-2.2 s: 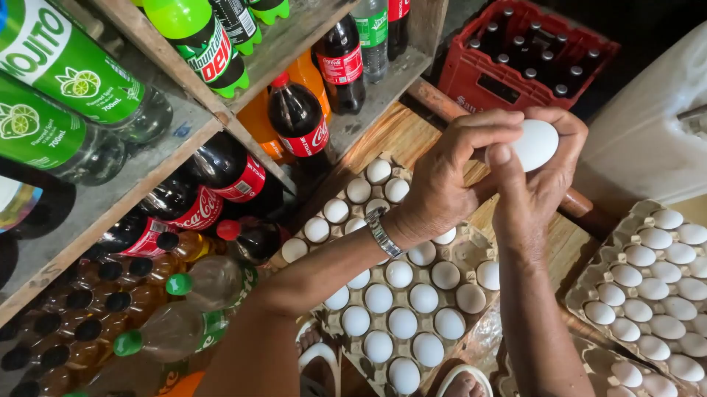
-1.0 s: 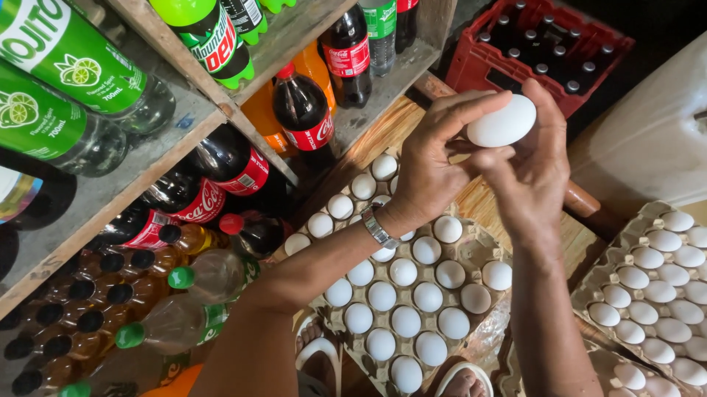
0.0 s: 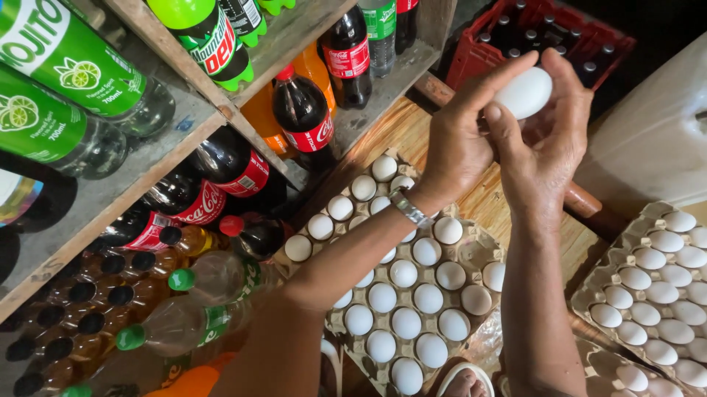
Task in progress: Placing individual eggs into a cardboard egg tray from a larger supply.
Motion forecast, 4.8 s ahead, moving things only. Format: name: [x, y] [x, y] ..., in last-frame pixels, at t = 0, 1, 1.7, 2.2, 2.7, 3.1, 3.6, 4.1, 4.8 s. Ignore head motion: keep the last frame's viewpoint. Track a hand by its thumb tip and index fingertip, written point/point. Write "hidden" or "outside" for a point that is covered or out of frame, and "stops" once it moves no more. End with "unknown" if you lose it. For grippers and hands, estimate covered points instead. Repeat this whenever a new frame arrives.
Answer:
white egg: [521, 94] [526, 108] [524, 117] [526, 116] [526, 121] [516, 153] [485, 250] [477, 251] [479, 254]
left hand: [524, 112]/[523, 63] [527, 133]/[528, 80] [534, 150]/[530, 89] [531, 146]/[529, 86] [537, 152]/[528, 95] [511, 176]/[518, 125] [465, 251]/[469, 241] [460, 254]/[467, 237] [474, 268]/[487, 249]
right hand: [491, 103]/[553, 56] [500, 114]/[545, 78] [575, 101]/[548, 91] [576, 102]/[543, 94] [568, 110]/[538, 96] [532, 147]/[518, 134] [488, 269]/[474, 244] [474, 265]/[485, 245] [506, 296]/[506, 260]

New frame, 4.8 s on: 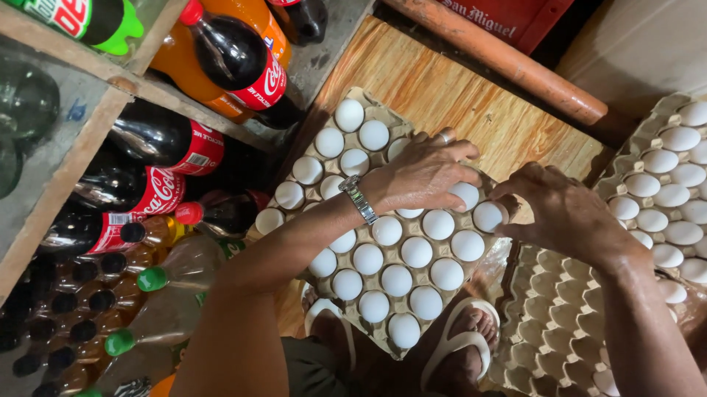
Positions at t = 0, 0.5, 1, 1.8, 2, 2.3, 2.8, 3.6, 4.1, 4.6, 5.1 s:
white egg: [489, 216] [494, 215] [535, 113] [474, 49] [449, 36] [446, 34] [421, 36] [452, 66] [441, 55] [444, 70] [442, 67]
left hand: [460, 212]/[473, 189] [460, 212]/[467, 183] [494, 115]/[523, 88] [456, 41]/[468, 30] [432, 24]/[454, 25] [441, 13]/[448, 19] [395, 9]/[460, 45] [434, 44]/[475, 56] [421, 37]/[471, 42] [428, 52]/[475, 62] [429, 46]/[473, 64]
right hand: [497, 238]/[494, 199] [492, 228]/[495, 197] [549, 141]/[578, 81] [470, 25]/outside [472, 35]/outside [489, 27]/outside [444, 69]/outside [522, 5]/outside [426, 85]/[466, 6] [512, 21]/[479, 11] [508, 33]/[468, 13]

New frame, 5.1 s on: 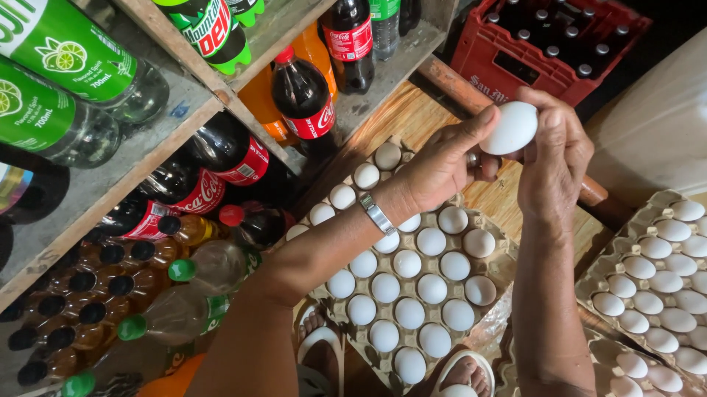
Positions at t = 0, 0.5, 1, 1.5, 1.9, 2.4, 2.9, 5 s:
white egg: [509, 128] [507, 121] [511, 122] [514, 127] [540, 211] [510, 267] [512, 270] hidden
left hand: [492, 113]/[519, 132] [484, 109]/[512, 114] [494, 115]/[515, 121] [495, 118]/[520, 120] [511, 196]/[507, 204] [487, 244]/[499, 229] [479, 289]/[499, 281] unknown
right hand: [556, 114]/[520, 96] [509, 144]/[527, 86] [511, 144]/[528, 86] [520, 147]/[531, 96] [543, 226]/[536, 200] [514, 289]/[508, 259] [510, 283]/[515, 257] unknown

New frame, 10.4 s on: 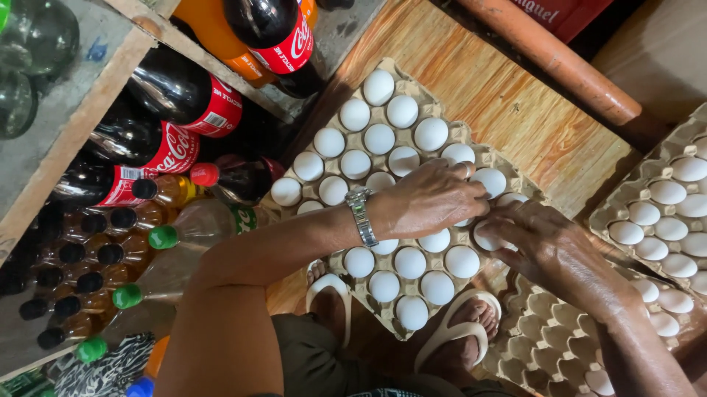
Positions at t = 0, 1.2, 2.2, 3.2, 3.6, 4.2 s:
white egg: [489, 234] [489, 248] stops
white egg: hidden [547, 107] [540, 57] [522, 90] [528, 79] [516, 84]
left hand: [464, 202]/[460, 212] [524, 92]/[522, 98] [516, 86]/[536, 2] [524, 64]/[550, 38] [533, 105]/[549, 18] [542, 116]/[546, 39]
right hand: [493, 251]/[480, 230] [528, 127]/[552, 69] [591, 64]/[574, 14] [488, 115]/[557, 50] [508, 118]/[554, 49] [498, 99]/[544, 57]

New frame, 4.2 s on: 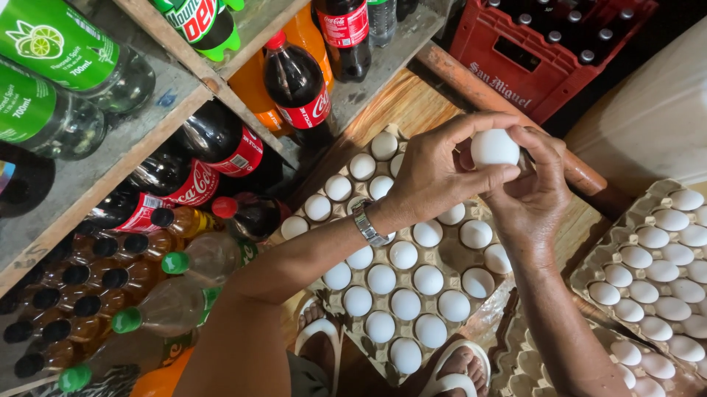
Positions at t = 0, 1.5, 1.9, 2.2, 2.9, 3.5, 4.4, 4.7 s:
white egg: [495, 150] [502, 152] [494, 154] [489, 154] [485, 169] stops
left hand: [514, 173]/[515, 121] [503, 176]/[511, 122] [491, 175]/[495, 134] [486, 178]/[481, 135] [488, 192]/[491, 142] [485, 192]/[494, 144] [486, 196]/[487, 143] [489, 197]/[491, 145]
right hand: [482, 161]/[515, 133] [547, 153]/[521, 122] [508, 173]/[519, 132] [481, 178]/[517, 133] [526, 162]/[507, 149] [480, 180]/[496, 149] [522, 172]/[500, 151] [510, 180]/[499, 151]

